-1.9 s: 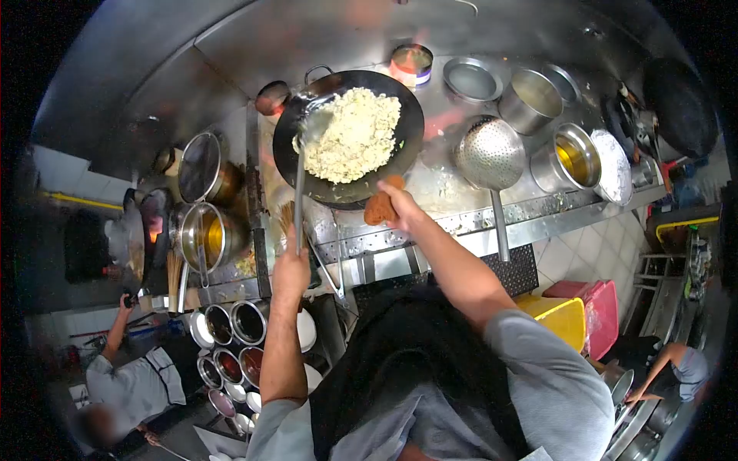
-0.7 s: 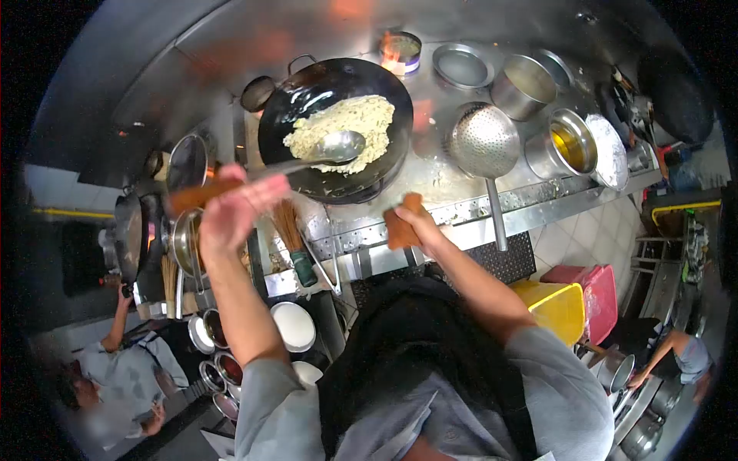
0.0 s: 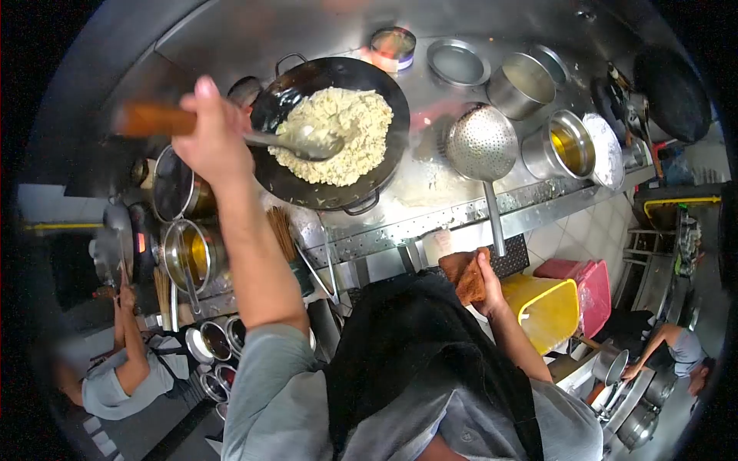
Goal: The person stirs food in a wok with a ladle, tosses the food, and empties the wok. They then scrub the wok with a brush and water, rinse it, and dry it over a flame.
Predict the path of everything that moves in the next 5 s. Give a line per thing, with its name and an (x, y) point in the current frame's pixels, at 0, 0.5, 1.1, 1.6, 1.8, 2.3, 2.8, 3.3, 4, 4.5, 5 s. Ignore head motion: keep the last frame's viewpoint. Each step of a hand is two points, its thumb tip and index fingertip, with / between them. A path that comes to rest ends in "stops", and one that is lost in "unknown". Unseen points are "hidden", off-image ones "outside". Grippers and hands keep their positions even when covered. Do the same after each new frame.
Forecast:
black wok: (330, 134) (330, 134) (326, 138) (332, 139) (324, 140) (324, 140) (325, 138) (337, 179) (353, 184) (346, 172) (327, 135)
long metal ladle with wooden handle: (251, 137) (268, 113) (289, 113) (264, 107) (285, 117) (244, 149) (283, 101) (252, 132) (250, 143) (309, 216) (310, 213)
folded orange cloth: (464, 277) (435, 255) (368, 210) (372, 211) (416, 248) (429, 258) (367, 210) (378, 258) (403, 277) (400, 262) (399, 253)
left hand: (232, 83)/(240, 102) (230, 69)/(235, 88) (271, 73)/(274, 90) (240, 51)/(246, 71) (258, 77)/(263, 96) (218, 101)/(231, 121) (258, 41)/(262, 64) (183, 62)/(190, 93) (196, 140)/(218, 154) (344, 291)/(338, 283) (337, 298)/(336, 282)
right hand: (483, 253)/(462, 260) (454, 228)/(431, 245) (365, 200)/(364, 196) (372, 192)/(371, 195) (419, 229)/(414, 231) (438, 237)/(425, 249) (362, 203)/(360, 205) (372, 237)/(368, 230) (398, 260)/(390, 249) (396, 247)/(390, 237) (394, 263)/(394, 229)

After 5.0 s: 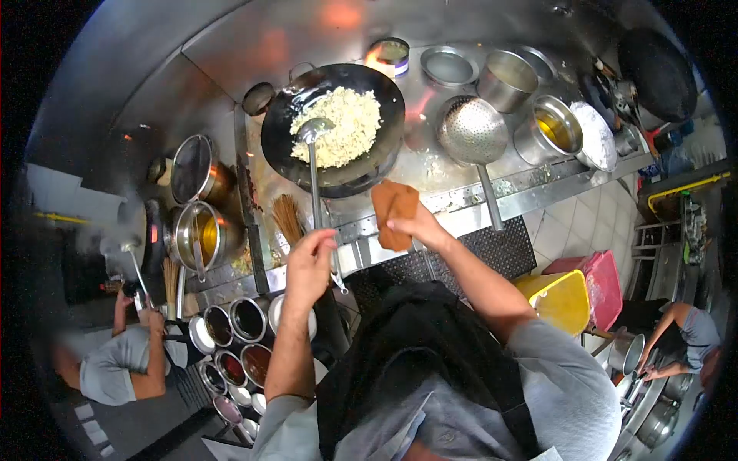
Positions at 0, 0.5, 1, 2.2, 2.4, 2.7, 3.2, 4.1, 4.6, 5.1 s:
black wok: (333, 128) (333, 128) (333, 128) (333, 128) (333, 128) (333, 128) (327, 142) (358, 184) (340, 130) (349, 151)
long metal ladle with wooden handle: (315, 190) (314, 195) (314, 195) (314, 195) (314, 195) (314, 195) (283, 194) (325, 204) (291, 182) (290, 221)
folded orange cloth: (394, 214) (469, 278) (474, 264) (458, 289) (436, 276) (406, 220) (378, 192) (407, 237) (376, 178) (401, 211)
left hand: (334, 247)/(334, 233) (461, 305)/(450, 295) (477, 286)/(459, 265) (457, 286)/(449, 273) (433, 258)/(427, 259) (369, 224)/(359, 215) (279, 267)/(269, 244) (320, 281)/(309, 250) (288, 232)/(283, 212) (259, 305)/(255, 264)
right hand: (389, 220)/(390, 194) (482, 276)/(485, 247) (474, 299)/(481, 271) (466, 273)/(472, 249) (444, 265)/(442, 246) (408, 197)/(392, 208) (371, 183)/(366, 187) (400, 227)/(396, 219) (367, 170)/(365, 174) (389, 199)/(384, 200)

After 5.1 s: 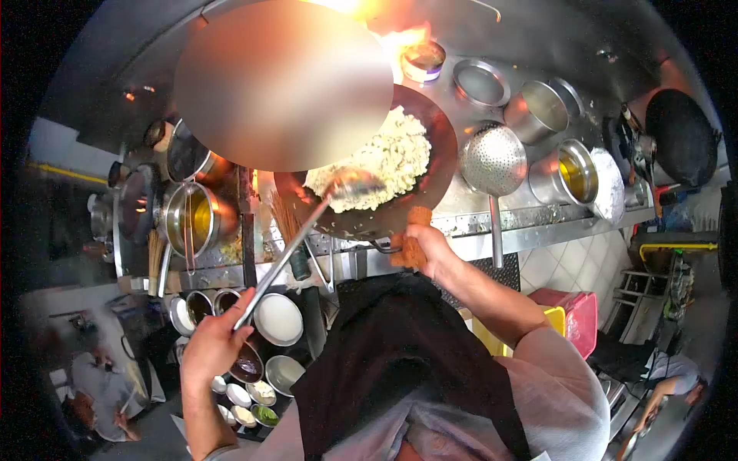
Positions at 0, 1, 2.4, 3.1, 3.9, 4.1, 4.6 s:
black wok: (367, 161) (380, 164) (379, 251) (442, 359) (453, 360) (458, 356) (429, 332)
long metal ladle with wooden handle: (296, 240) (280, 223) (461, 341) (563, 404) (575, 424) (588, 415) (542, 332)
folded orange cloth: (412, 239) (433, 263) (506, 250) (511, 267) (529, 271) (557, 251) (517, 243)
left hand: (255, 326)/(255, 283) (272, 287)/(265, 253) (498, 365)/(476, 347) (604, 369)/(579, 381) (598, 372)/(592, 401) (617, 360)/(606, 393) (588, 308)/(562, 322)
right hand: (402, 225)/(395, 222) (426, 254)/(426, 245) (501, 255)/(488, 251) (509, 277)/(498, 281) (534, 283)/(517, 286) (554, 268)/(542, 275) (518, 245)/(508, 252)

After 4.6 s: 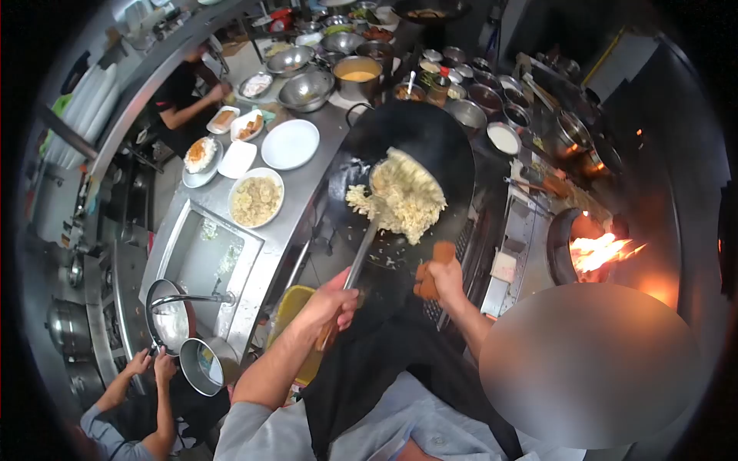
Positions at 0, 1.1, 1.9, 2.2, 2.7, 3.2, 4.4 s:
black wok: (401, 187) (373, 145) (400, 164) (407, 167) (400, 221) (378, 179) (373, 172)
long metal ladle with wooden handle: (366, 244) (276, 162) (276, 191) (299, 212) (371, 268) (325, 220) (218, 197)
folded orange cloth: (434, 271) (424, 206) (436, 261) (436, 266) (438, 282) (428, 251) (420, 248)
left hand: (355, 294)/(354, 271) (284, 191)/(275, 177) (280, 259)/(264, 220) (298, 273)/(286, 236) (362, 297)/(369, 280) (316, 274)/(318, 251) (232, 230)/(217, 211)
right hand: (432, 270)/(430, 261) (418, 200)/(413, 199) (431, 247)/(426, 238) (432, 261)/(429, 251) (434, 274)/(432, 272) (422, 245)/(418, 242) (415, 240)/(411, 238)

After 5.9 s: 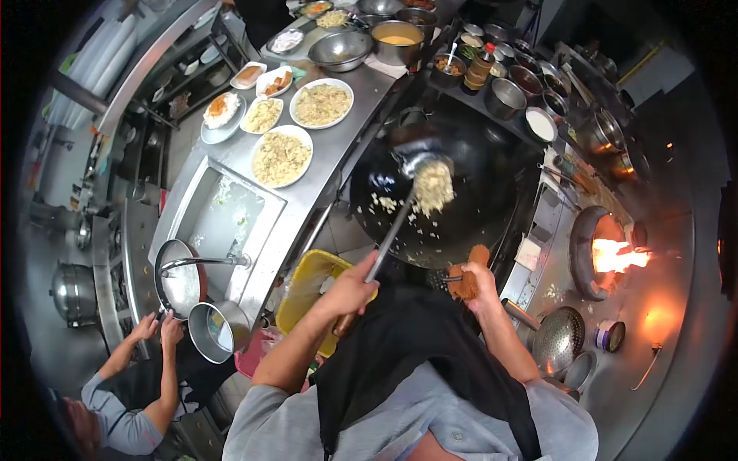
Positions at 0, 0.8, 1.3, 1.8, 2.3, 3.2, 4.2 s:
black wok: (434, 194) (417, 136) (423, 126) (459, 150) (463, 187) (491, 200) (402, 122)
long metal ladle with wooden handle: (392, 234) (357, 179) (324, 146) (313, 145) (291, 139) (410, 230) (268, 216)
folded orange cloth: (467, 274) (473, 210) (475, 198) (495, 224) (485, 267) (475, 294) (452, 221)
left hand: (379, 286)/(377, 253) (359, 235)/(352, 209) (335, 193)/(319, 172) (321, 184)/(307, 159) (303, 180)/(287, 157) (401, 273)/(399, 240) (282, 266)/(264, 238)
right hand: (464, 265)/(458, 262) (469, 202)/(460, 200) (471, 190)/(462, 188) (492, 216)/(485, 214) (483, 257)/(477, 252) (476, 284)/(478, 275) (447, 212)/(445, 205)

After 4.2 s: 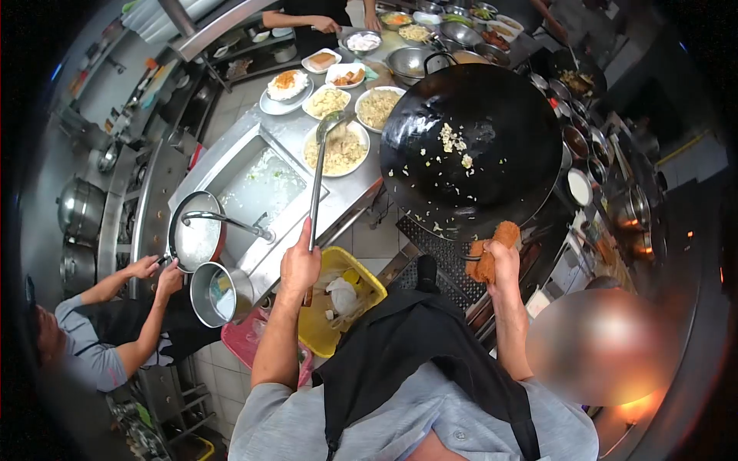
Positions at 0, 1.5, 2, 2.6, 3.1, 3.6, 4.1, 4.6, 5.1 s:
black wok: (470, 151) (385, 64) (401, 69) (463, 133) (555, 275) (570, 289) stops
long metal ladle with wooden handle: (316, 198) (315, 174) (317, 166) (361, 116) (517, 178) (565, 213) (585, 204) (589, 197) (574, 221)
folded orange cloth: (490, 254) (433, 144) (444, 147) (445, 201) (512, 278) (522, 274) (491, 261) (484, 254) (484, 254)
bamboo wok brush with green grip: (600, 244) (600, 244) (600, 244) (600, 244) (600, 244) (600, 244) (600, 244) (545, 203) (557, 277)
left hand: (315, 251)/(305, 219) (300, 241)/(296, 212) (293, 233)/(294, 204) (327, 165)/(329, 152) (453, 174)/(462, 169) (525, 187)/(530, 191) (562, 176)/(564, 185) (570, 167)/(572, 178) (562, 193)/(570, 205)
right hand: (489, 244)/(487, 238) (423, 134)/(424, 125) (439, 135)/(441, 125) (447, 188)/(452, 188) (525, 273)/(523, 272) (538, 271)/(532, 274) (506, 245)/(503, 265) (540, 189)/(537, 204) (543, 237)/(550, 263)

